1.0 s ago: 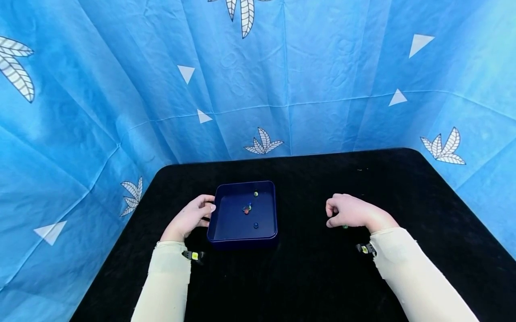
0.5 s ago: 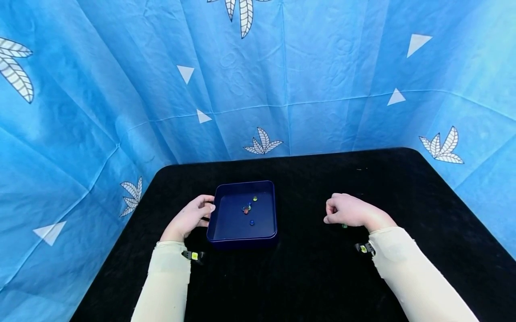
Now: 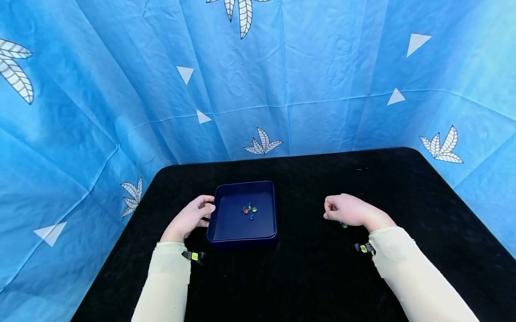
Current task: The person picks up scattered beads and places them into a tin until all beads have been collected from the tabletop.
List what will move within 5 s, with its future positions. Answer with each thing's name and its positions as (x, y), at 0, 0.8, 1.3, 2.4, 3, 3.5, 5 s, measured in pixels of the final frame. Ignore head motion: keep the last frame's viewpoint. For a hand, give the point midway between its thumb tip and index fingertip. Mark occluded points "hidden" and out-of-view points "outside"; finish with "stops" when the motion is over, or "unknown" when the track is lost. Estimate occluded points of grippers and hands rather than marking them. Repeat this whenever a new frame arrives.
red glass bead: (326, 216) (326, 216) hidden hidden hidden (237, 217) (237, 217)
right hand: (325, 216) (327, 216) (313, 209) (240, 217) (233, 210) (255, 202) (332, 220)

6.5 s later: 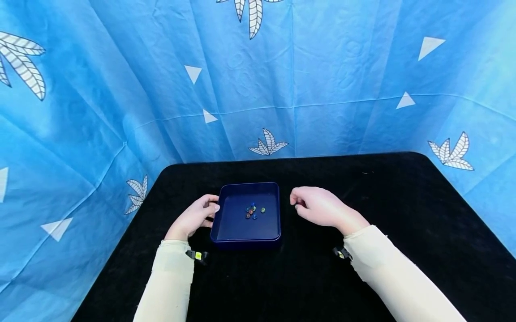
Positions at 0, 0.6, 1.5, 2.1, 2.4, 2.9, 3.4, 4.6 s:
right hand: (293, 206) (259, 198) (266, 196) (314, 209) (322, 217) (328, 226) (339, 228) (338, 226)

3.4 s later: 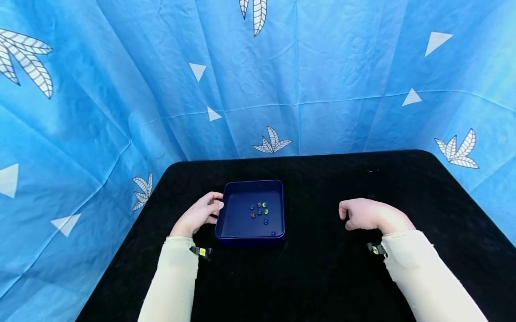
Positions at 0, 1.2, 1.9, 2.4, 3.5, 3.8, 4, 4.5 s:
right hand: (343, 225) (342, 223) (338, 213) (330, 206) (278, 198) (259, 195) (247, 193) (251, 188)

